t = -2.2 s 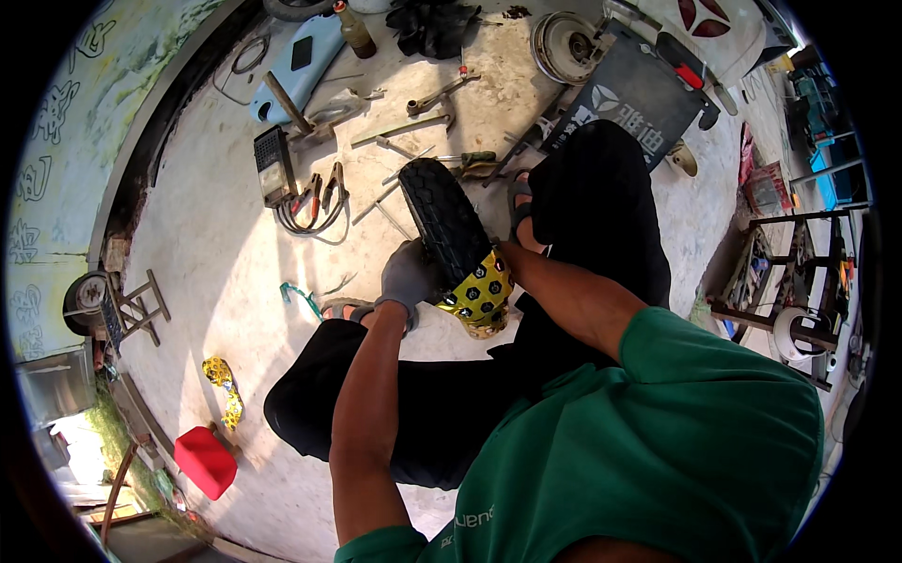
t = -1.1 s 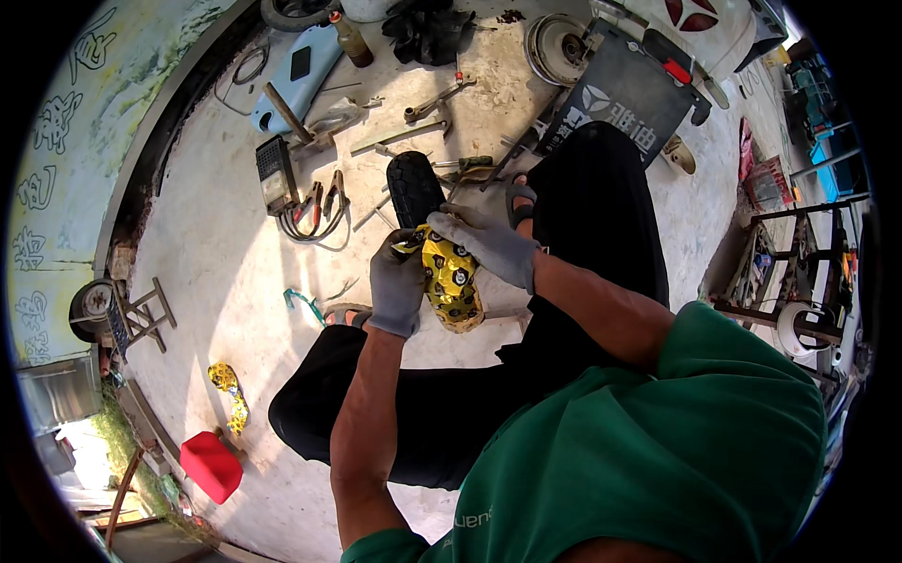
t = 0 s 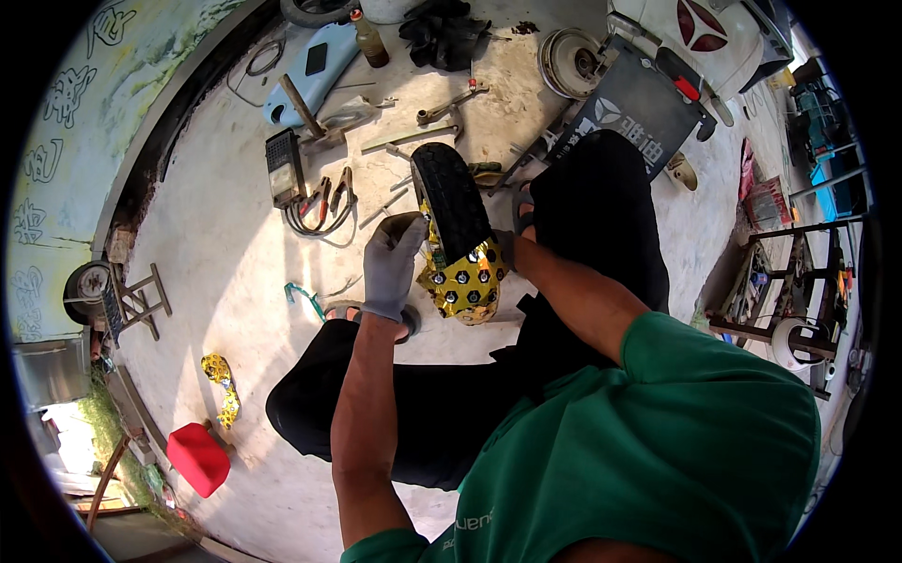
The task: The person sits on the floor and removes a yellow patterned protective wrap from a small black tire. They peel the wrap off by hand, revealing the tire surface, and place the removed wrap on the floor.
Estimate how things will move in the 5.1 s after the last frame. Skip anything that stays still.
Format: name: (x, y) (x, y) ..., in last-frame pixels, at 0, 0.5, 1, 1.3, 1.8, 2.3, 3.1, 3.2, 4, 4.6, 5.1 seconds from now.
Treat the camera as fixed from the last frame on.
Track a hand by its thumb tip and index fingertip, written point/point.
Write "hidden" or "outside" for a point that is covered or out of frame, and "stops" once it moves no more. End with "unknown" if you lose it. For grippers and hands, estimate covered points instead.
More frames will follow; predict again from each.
small black tire: (455, 225) (454, 230) (428, 227) (416, 214) (409, 213) (444, 236) (449, 239) (448, 237) (417, 200) (402, 232) (442, 239)
yellow patterned foil wrap: (462, 279) (477, 277) (456, 277) (460, 262) (450, 254) (463, 290) (475, 297) (474, 295) (460, 254) (449, 230) (452, 306)
left hand: (428, 230)/(425, 218) (448, 279)/(437, 243) (423, 292)/(422, 281) (427, 248)/(429, 236) (410, 225)/(410, 214) (415, 234)/(421, 245) (430, 266)/(422, 254) (425, 265)/(417, 254) (440, 241)/(442, 219) (354, 223)/(345, 218) (405, 239)/(404, 228)
right hand: (453, 239)/(443, 248) (459, 231)/(449, 240) (443, 197)/(428, 211) (446, 200)/(428, 214) (448, 230)/(449, 205) (453, 240)/(451, 251) (451, 227)/(438, 241) (451, 225)/(437, 238) (454, 224)/(448, 222) (460, 205)/(470, 193) (444, 245)/(433, 260)

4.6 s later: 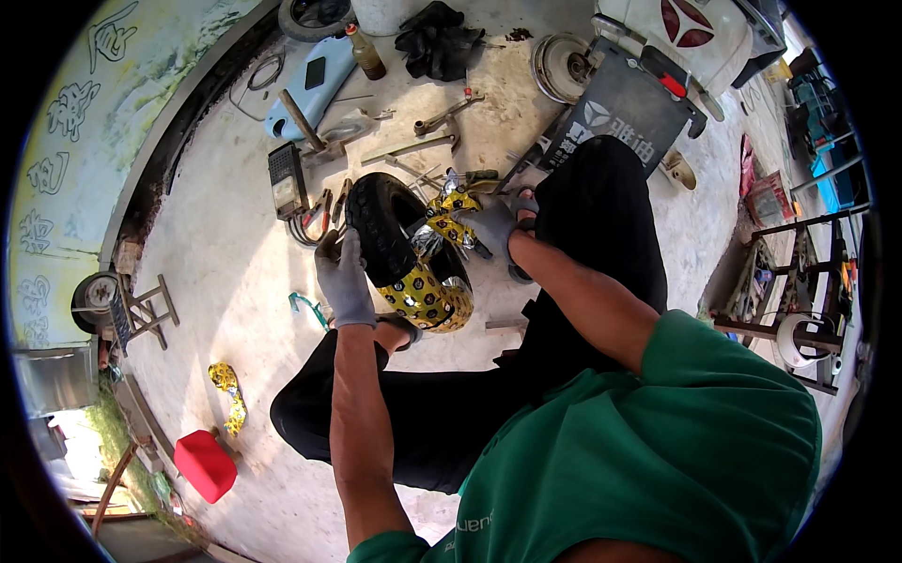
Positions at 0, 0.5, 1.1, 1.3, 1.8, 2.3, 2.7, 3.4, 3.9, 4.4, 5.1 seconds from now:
small black tire: (397, 242) (437, 248) (452, 246) (451, 251) (441, 251) (416, 230) (416, 232) (441, 255) (473, 254) (473, 254) (446, 205)
yellow patterned foil wrap: (444, 239) (449, 313) (472, 289) (477, 293) (447, 309) (441, 288) (448, 292) (464, 289) (489, 314) (480, 311) (462, 263)
left hand: (351, 235)/(342, 230) (399, 249)/(399, 238) (437, 279)/(423, 242) (434, 280)/(427, 256) (390, 307)/(385, 296) (416, 277)/(418, 261) (423, 256)/(421, 249) (408, 257)/(415, 258) (461, 307)/(447, 257) (430, 300)/(421, 287) (450, 295)/(451, 279)
right hand: (454, 215)/(463, 203) (440, 255)/(430, 269) (450, 246)/(443, 261) (449, 248)/(443, 263) (452, 242)/(446, 256) (437, 223)/(422, 253) (430, 275)/(441, 252) (462, 251)/(464, 238) (465, 258)/(461, 265) (467, 245)/(459, 256) (468, 218)/(454, 229)

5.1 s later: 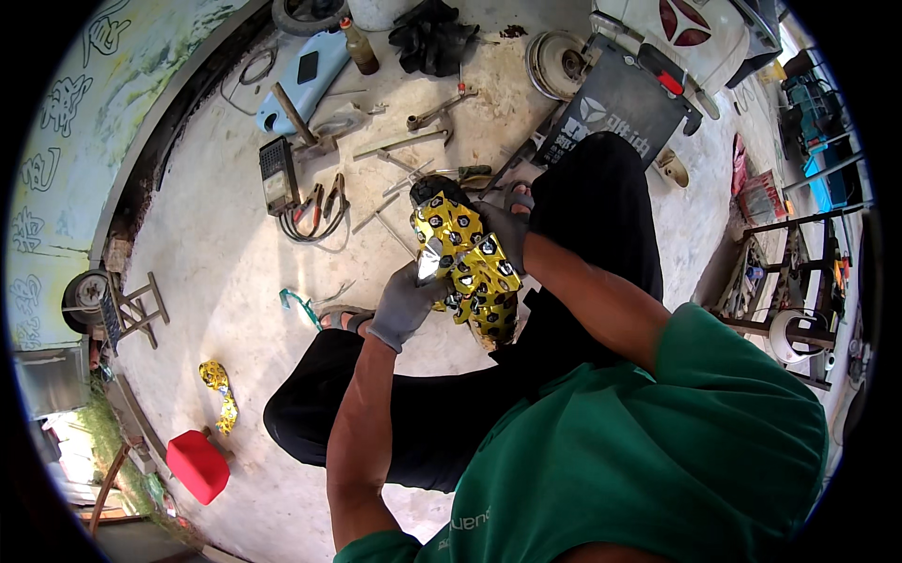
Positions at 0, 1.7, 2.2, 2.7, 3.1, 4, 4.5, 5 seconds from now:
small black tire: (443, 197) (431, 219) (424, 226) (440, 250) (462, 254) (438, 266) (444, 282) (443, 293)
yellow patterned foil wrap: (459, 256) (485, 270) (485, 234) (480, 208) (475, 187) (463, 269) (458, 193) (439, 237)
left hand: (446, 289)/(447, 272) (487, 299)/(482, 268) (471, 283)/(443, 235) (465, 276)/(443, 235) (472, 279)/(440, 238) (436, 281)/(442, 240) (429, 260)/(417, 234) (436, 268)/(425, 248)
right hand: (465, 211)/(451, 222) (489, 247)/(464, 246) (482, 245)/(469, 218) (488, 208)/(472, 189) (480, 177)/(482, 155) (478, 281)/(468, 256) (477, 214)/(476, 191) (468, 269)/(459, 229)

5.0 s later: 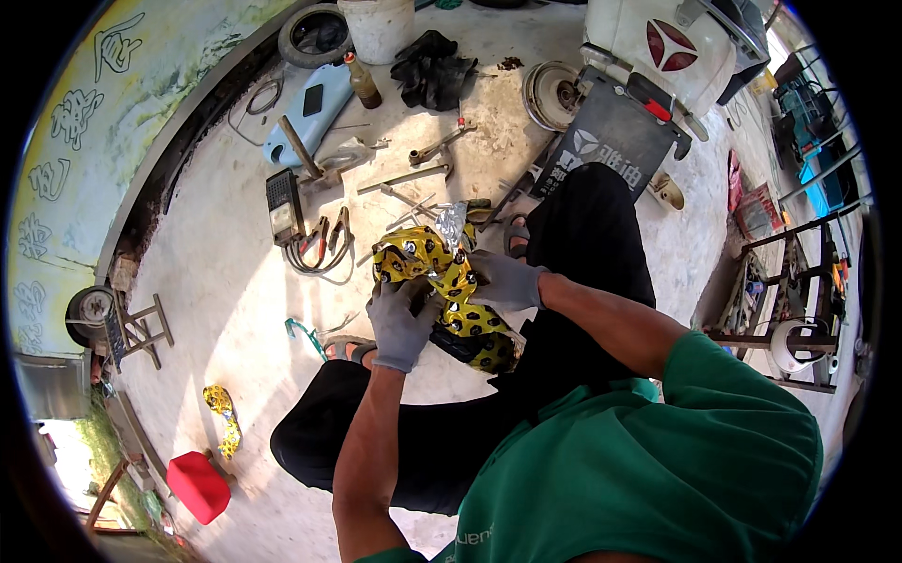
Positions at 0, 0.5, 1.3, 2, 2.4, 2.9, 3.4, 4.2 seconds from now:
small black tire: (444, 324) (446, 321) (438, 302) (447, 271) (440, 274) (436, 272) (434, 261) (443, 258)
yellow patterned foil wrap: (440, 270) (439, 255) (467, 347) (471, 315) (466, 318) (455, 312) (449, 309) (459, 324)
left hand: (437, 299)/(427, 281) (427, 290)/(411, 270) (417, 254)/(388, 242) (434, 305)/(419, 267) (432, 308)/(434, 288) (422, 305)/(406, 293) (405, 306)/(393, 294) (447, 307)/(441, 287)
right hand: (468, 300)/(459, 262) (460, 290)/(466, 269) (455, 300)/(444, 301) (453, 279)/(442, 282) (448, 283)/(437, 285) (448, 281)/(437, 282) (452, 244)/(438, 255) (454, 253)/(458, 252)

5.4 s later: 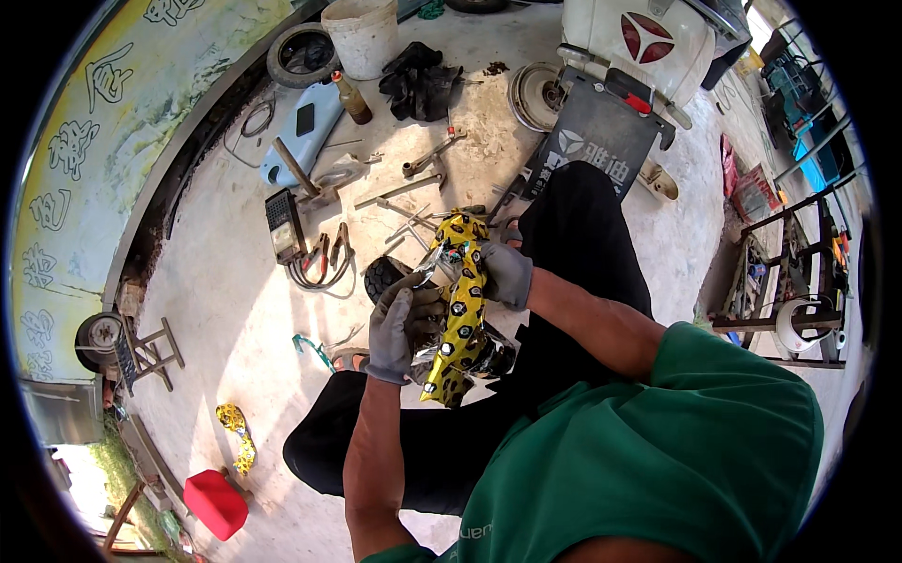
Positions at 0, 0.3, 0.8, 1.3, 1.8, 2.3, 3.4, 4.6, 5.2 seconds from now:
small black tire: (420, 310) (418, 306) (416, 307) (417, 304) (414, 301) (437, 333) stops
yellow patterned foil wrap: (459, 303) (448, 316) (457, 305) (457, 243) (437, 211) (463, 110) (402, 197) (455, 248) (439, 246)
left hand: (404, 289)/(417, 277) (402, 287)/(413, 276) (398, 284)/(412, 272) (417, 283)/(422, 271) (426, 299)/(437, 284) (378, 261)/(367, 239) (417, 240)/(425, 238) (430, 246)/(430, 240) (420, 239)/(420, 228)
right hand: (464, 250)/(451, 251) (454, 290)/(445, 289) (464, 293)/(451, 290) (464, 199)/(444, 167) (432, 95)/(421, 86) outside (404, 178)/(391, 161) (467, 227)/(455, 233) (436, 246)/(427, 212)

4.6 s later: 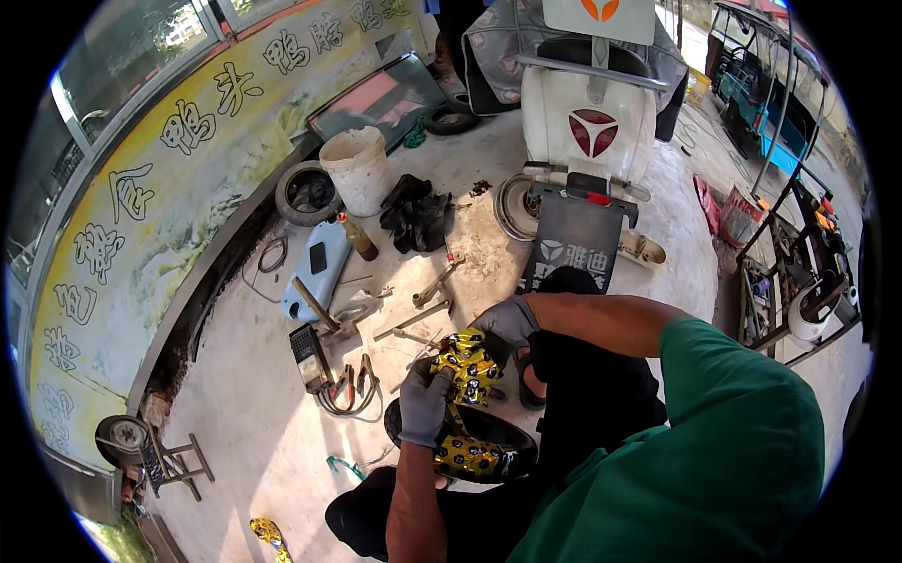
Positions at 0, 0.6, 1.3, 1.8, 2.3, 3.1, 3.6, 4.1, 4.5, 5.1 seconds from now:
small black tire: (462, 439) (462, 439) (457, 428) (458, 424) (459, 415) (469, 408) (459, 407) (467, 410) (460, 418) (452, 414)
yellow patterned foil wrap: (467, 366) (452, 366) (461, 384) (500, 428) (493, 439) (467, 417) (454, 409) (430, 397) (455, 393) (461, 403)
left hand: (445, 367)/(444, 362) (435, 363)/(434, 354) (425, 410)/(397, 403) (431, 405)/(402, 401) (435, 403)/(411, 391) (450, 430)/(442, 422) (429, 422)/(421, 415) (403, 408)/(398, 397) (441, 399)/(436, 388) (414, 397)/(418, 394)
right hand: (474, 346)/(465, 353) (450, 367)/(438, 339) (458, 355)/(440, 367) (500, 412)/(499, 397) (496, 425)/(480, 417) (468, 383)/(451, 400) (444, 363)/(433, 379) (444, 368)/(439, 379) (452, 355)/(443, 374) (466, 391)/(468, 378)

